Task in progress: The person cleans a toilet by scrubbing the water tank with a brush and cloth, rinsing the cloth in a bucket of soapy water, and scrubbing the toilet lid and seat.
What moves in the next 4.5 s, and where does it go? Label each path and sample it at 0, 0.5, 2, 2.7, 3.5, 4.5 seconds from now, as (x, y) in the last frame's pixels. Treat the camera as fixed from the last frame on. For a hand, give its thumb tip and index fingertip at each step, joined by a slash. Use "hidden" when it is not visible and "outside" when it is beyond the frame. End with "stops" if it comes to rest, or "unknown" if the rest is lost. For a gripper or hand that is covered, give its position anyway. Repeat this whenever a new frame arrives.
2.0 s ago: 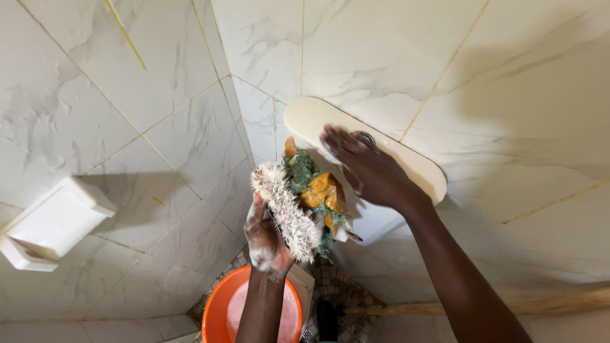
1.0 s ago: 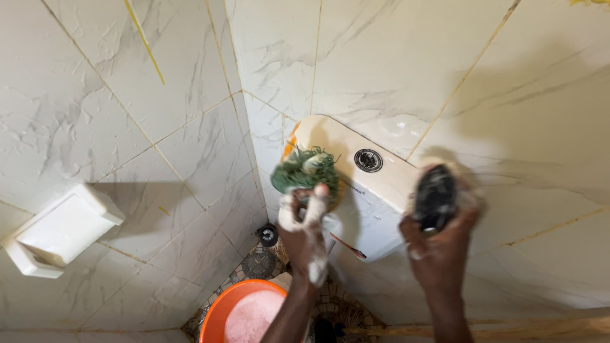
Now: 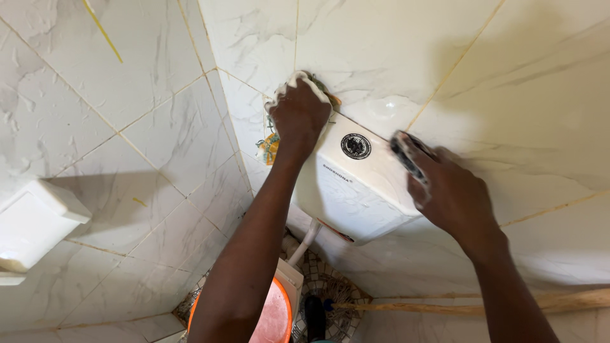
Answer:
black scrub brush with white bristles: (412, 154) (381, 141) (387, 151) (389, 158) (413, 155) (409, 154)
green and orange cleaning cloth: (300, 110) (296, 117) (292, 119) (296, 117) (311, 130) (313, 141)
left hand: (319, 96)/(302, 82) (313, 109)/(298, 95) (317, 113)/(300, 101) (314, 102)/(303, 90) (340, 151)/(349, 149) (346, 166)/(350, 154)
right hand: (409, 179)/(404, 138) (382, 163)/(371, 125) (380, 170)/(378, 135) (391, 180)/(393, 158) (409, 177)/(410, 148) (404, 176)/(402, 135)

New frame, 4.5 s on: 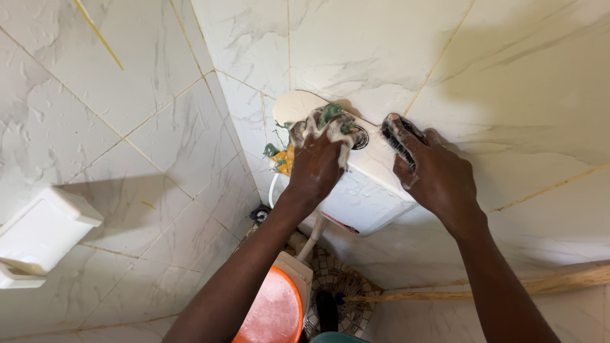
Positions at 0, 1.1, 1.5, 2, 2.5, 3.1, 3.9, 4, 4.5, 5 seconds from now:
black scrub brush with white bristles: (403, 140) (391, 137) (392, 138) (385, 151) (372, 135) (382, 157) (380, 131) (372, 125) (348, 145) (396, 153)
green and orange cleaning cloth: (310, 131) (303, 129) (308, 130) (300, 121) (299, 119) (291, 107) stops
left hand: (343, 155)/(346, 144) (333, 153)/(336, 133) (337, 144)/(341, 139) (323, 142)/(323, 132) (319, 129)/(312, 114) (313, 97)/(300, 95) stops
right hand: (399, 162)/(396, 121) (387, 160)/(386, 124) (390, 158)/(385, 124) (382, 171)/(383, 140) (370, 161)/(363, 121) (381, 178)/(375, 134) (377, 157)/(372, 116) (367, 152)/(362, 114) (357, 172)/(342, 137) (396, 174)/(393, 140)

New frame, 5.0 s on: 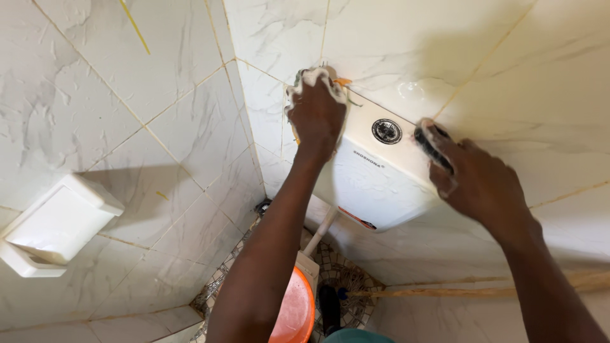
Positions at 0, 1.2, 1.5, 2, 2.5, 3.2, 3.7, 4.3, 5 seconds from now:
black scrub brush with white bristles: (434, 145) (426, 126) (420, 125) (465, 147) (449, 117) (463, 131) (438, 138) (476, 132) (327, 318)
green and orange cleaning cloth: (316, 92) (314, 102) (314, 99) (311, 98) (315, 95) (334, 100) (338, 112) (334, 187) (307, 331)
left hand: (337, 84)/(327, 77) (333, 90)/(322, 85) (332, 89)/(320, 82) (328, 84)/(318, 83) (335, 87)/(322, 79) (359, 92)/(337, 80) (345, 93)/(345, 89) (312, 158)/(319, 149) (289, 298)/(312, 313)
right hand: (433, 168)/(430, 130) (431, 148)/(403, 119) (433, 146)/(399, 118) (481, 178)/(443, 144) (462, 148)/(426, 120) (458, 166)/(441, 123) (445, 167)/(439, 137) (478, 168)/(485, 139) outside/(346, 296)

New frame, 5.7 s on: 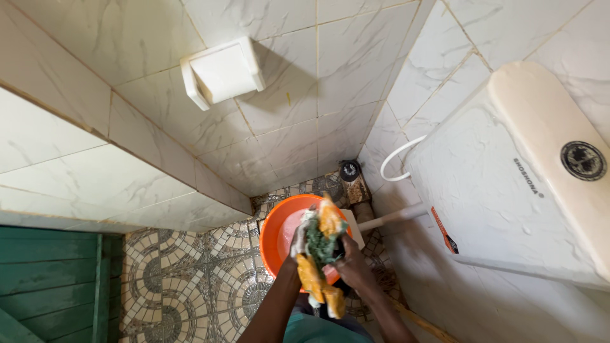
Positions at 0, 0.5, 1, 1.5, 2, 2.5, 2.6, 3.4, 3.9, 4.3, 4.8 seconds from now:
green and orange cleaning cloth: (321, 248) (305, 231) (337, 247) (357, 238) (366, 239) (355, 244) (352, 244) (352, 239) (425, 151) (431, 152) (424, 155)
left hand: (313, 211)/(330, 217) (308, 207)/(321, 214) (328, 210)/(323, 210) (328, 220)/(323, 218) (353, 231)/(357, 237) (358, 239)/(358, 239) (355, 239)/(352, 235) (348, 239)/(351, 231) (425, 161)/(423, 156) (427, 163)/(426, 153) (421, 168)/(417, 152)
right hand: (325, 257)/(331, 230) (301, 239)/(316, 224) (356, 239)/(360, 237) (375, 234)/(387, 244) (375, 240)/(386, 244) (343, 251)/(357, 251) (345, 252)/(358, 249) (369, 274)/(365, 271) (394, 246)/(390, 242) (405, 216)/(400, 213) (395, 219)/(391, 216)

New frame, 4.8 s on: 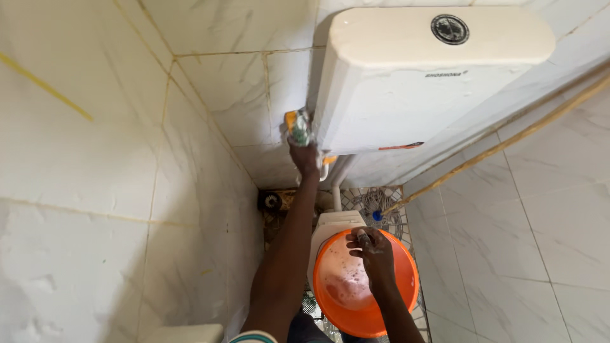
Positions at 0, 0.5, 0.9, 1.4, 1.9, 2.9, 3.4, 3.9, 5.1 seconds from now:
green and orange cleaning cloth: (300, 131) (299, 141) (308, 171) (320, 167) (318, 167) (358, 193) (369, 171) (441, 136) (373, 231)
left hand: (312, 144)/(292, 136) (312, 154)/(294, 146) (322, 169)/(307, 160) (335, 151)/(322, 142) (331, 157)/(320, 147) (364, 205)/(364, 190) (346, 193)/(352, 176) (337, 188)/(337, 190) (381, 210)/(360, 187)
right hand: (361, 233)/(353, 233) (367, 237)/(360, 236) (362, 246)/(354, 246) (387, 258)/(378, 258) (386, 259)/(378, 258) (374, 218)/(374, 202) (366, 168)/(360, 164) (458, 132)/(467, 122) (379, 221)/(384, 212)

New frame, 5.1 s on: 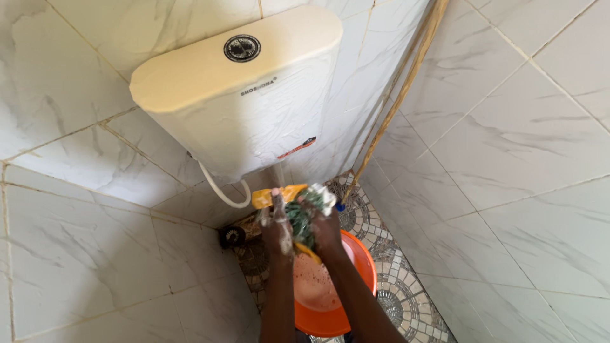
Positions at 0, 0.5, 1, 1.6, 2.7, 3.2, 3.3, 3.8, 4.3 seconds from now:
green and orange cleaning cloth: (300, 212) (314, 197) (303, 235) (334, 264) (385, 294) outside outside (426, 321) (410, 297)
orange plastic basin: (322, 283) (322, 283) (322, 283) (309, 269) (339, 291) (380, 340) (381, 335) (388, 320) (384, 304)
left hand: (281, 194)/(271, 182) (322, 204)/(305, 191) (305, 239)/(293, 232) (275, 259)/(273, 256) (286, 276)/(284, 267) (329, 326)/(331, 321) (333, 325)/(335, 319) (347, 320)/(345, 314) (352, 324)/(346, 316)
right hand: (304, 200)/(310, 190) (321, 220)/(315, 206) (304, 253)/(312, 230) (334, 253)/(344, 243) (388, 296)/(388, 284) (442, 340)/(441, 339) (441, 337)/(439, 336) (425, 305)/(426, 307) (408, 286)/(412, 282)

